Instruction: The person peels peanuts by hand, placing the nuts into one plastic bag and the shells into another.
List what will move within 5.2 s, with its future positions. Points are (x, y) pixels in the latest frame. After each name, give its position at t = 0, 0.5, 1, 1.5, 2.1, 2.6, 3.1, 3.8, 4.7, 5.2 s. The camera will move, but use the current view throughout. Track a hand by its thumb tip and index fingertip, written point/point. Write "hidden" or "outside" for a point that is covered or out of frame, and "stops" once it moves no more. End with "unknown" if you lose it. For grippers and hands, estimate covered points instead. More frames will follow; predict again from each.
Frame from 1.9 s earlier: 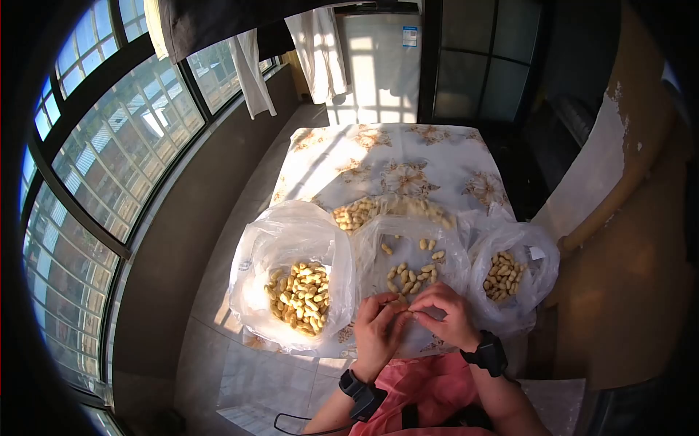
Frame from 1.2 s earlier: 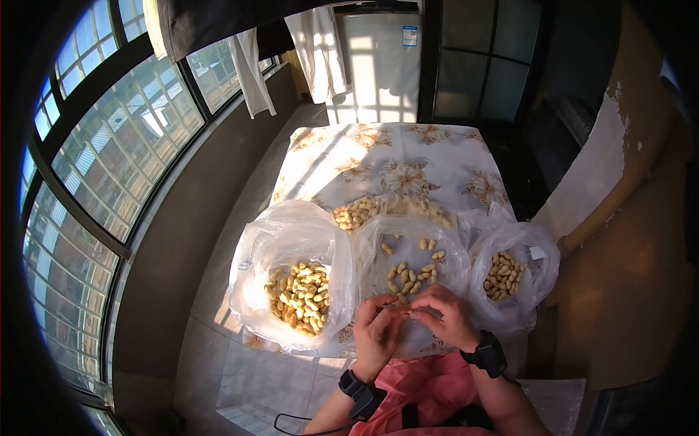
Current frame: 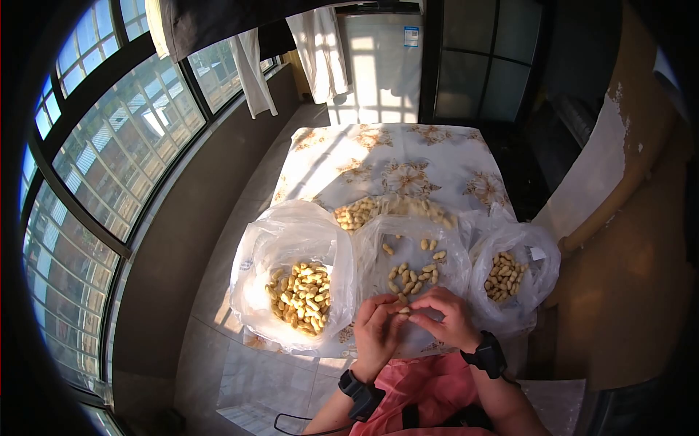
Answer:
peanut in shell: (404, 311) (407, 312) (408, 311) (410, 311) (411, 313) (409, 311) (349, 313) hidden hidden hidden
left hand: (407, 315)/(401, 306) (410, 317)/(401, 309) (409, 317)/(401, 310) (411, 317)/(402, 310) (415, 319)/(406, 310) (409, 316)/(402, 311) (355, 313)/(344, 310) (405, 316)/(409, 307) (401, 311)/(401, 300) (400, 313)/(402, 302)
right hand: (410, 317)/(415, 309) (413, 315)/(415, 309) (413, 315)/(415, 308) (413, 315)/(412, 307) (412, 315)/(416, 311) (414, 313)/(416, 303) (419, 307)/(423, 299) (421, 304)/(424, 295) (419, 306)/(422, 300) (416, 307)/(421, 301)

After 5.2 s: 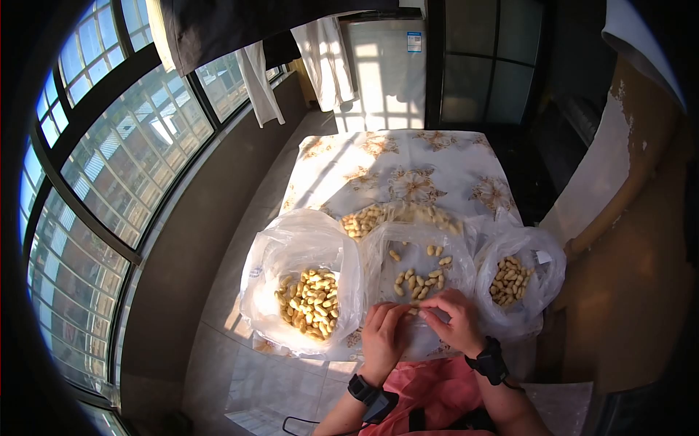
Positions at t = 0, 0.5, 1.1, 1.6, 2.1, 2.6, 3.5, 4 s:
left hand: (406, 318)/(407, 307) (409, 322)/(409, 313) (411, 322)/(409, 312) (412, 321)/(408, 313) (412, 321)/(409, 312) (413, 322)/(409, 312) (414, 322)/(410, 312) (420, 323)/(410, 314)

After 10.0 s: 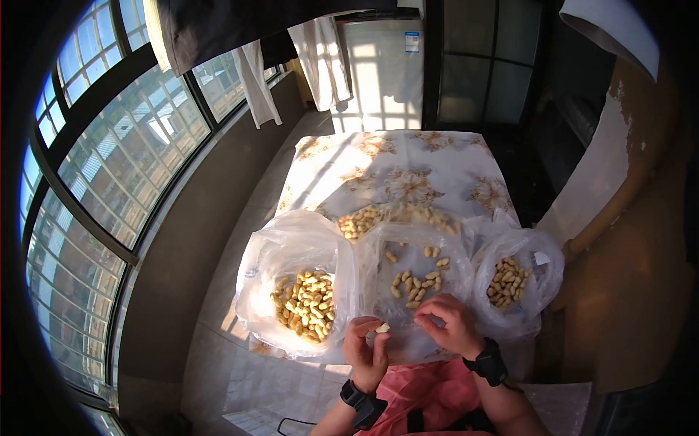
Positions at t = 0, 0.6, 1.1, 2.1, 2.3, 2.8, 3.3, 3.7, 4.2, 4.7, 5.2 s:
peanut in shell: (382, 328) (334, 305) hidden hidden hidden hidden hidden hidden hidden hidden hidden
left hand: (389, 329)/(378, 324) (340, 307)/(326, 306) (335, 314)/(326, 308) (402, 314)/(403, 295) (403, 315)/(404, 299) (406, 316)/(407, 303) (408, 315)/(409, 308) (408, 315)/(408, 310) (408, 315)/(408, 310) (391, 316)/(396, 297) (397, 313)/(400, 296)
right hand: (416, 320)/(421, 316) (416, 321)/(421, 317) (417, 321)/(421, 315) (427, 307)/(429, 302) stops

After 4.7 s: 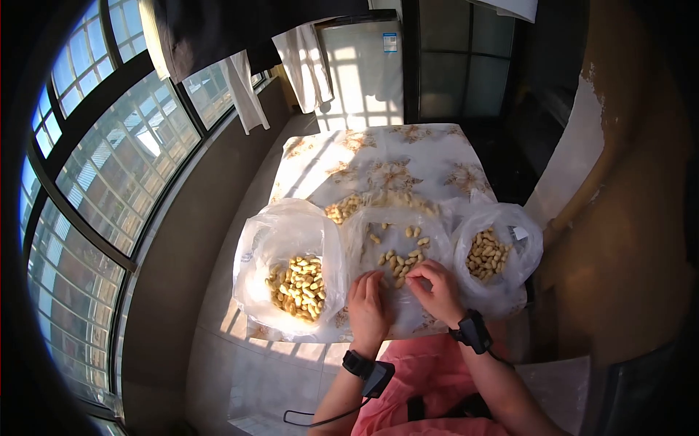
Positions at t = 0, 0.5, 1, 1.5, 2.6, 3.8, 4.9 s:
left hand: (377, 292)/(381, 273) (382, 289)/(384, 272) (387, 291)/(387, 277) (390, 292)/(388, 280) (395, 291)/(390, 285) (394, 280)/(397, 261) (386, 283)/(389, 276)
right hand: (409, 280)/(411, 278) (409, 282)/(408, 277) (402, 292)/(400, 282) (400, 294)/(401, 283) (404, 292)/(403, 281) (419, 276)/(421, 252) (407, 287)/(412, 278)

